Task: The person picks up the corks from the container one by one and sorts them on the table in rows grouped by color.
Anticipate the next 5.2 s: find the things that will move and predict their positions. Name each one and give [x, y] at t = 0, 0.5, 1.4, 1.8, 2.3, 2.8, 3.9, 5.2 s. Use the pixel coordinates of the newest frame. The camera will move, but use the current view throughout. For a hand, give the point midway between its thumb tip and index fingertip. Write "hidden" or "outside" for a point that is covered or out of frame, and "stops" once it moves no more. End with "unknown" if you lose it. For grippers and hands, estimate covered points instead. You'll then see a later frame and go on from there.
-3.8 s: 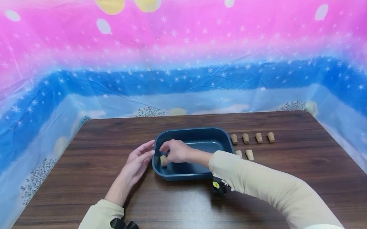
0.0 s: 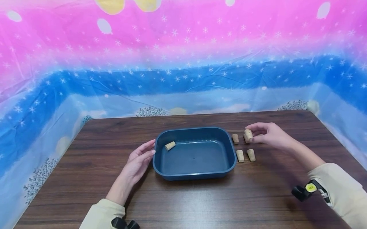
light tan cork: [248, 135] [259, 146] [266, 153] stops
right hand: [241, 133] [251, 145] [257, 152] [257, 152] [256, 151] [257, 150] [218, 128] [170, 142]

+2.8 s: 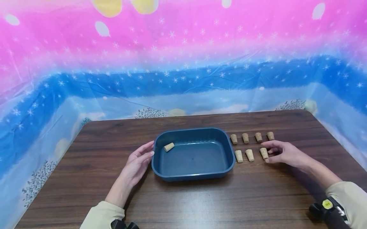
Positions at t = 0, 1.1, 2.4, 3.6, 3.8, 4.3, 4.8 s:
right hand: [256, 150] [216, 128] [168, 143] [161, 151] [161, 151] [162, 149] [166, 144]

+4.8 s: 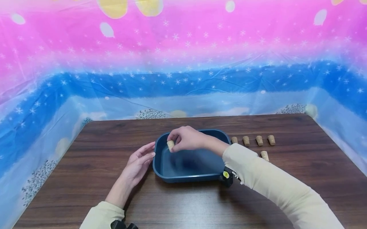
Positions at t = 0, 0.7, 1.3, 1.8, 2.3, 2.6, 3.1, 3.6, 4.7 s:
light tan cork: [171, 146] [195, 136] [221, 128] [242, 132] [257, 139] [267, 143] [276, 151] [277, 154] [277, 155]
right hand: [167, 145] [191, 135] [215, 126] [235, 130] [250, 136] [259, 140] [269, 148] [269, 151] [268, 153]

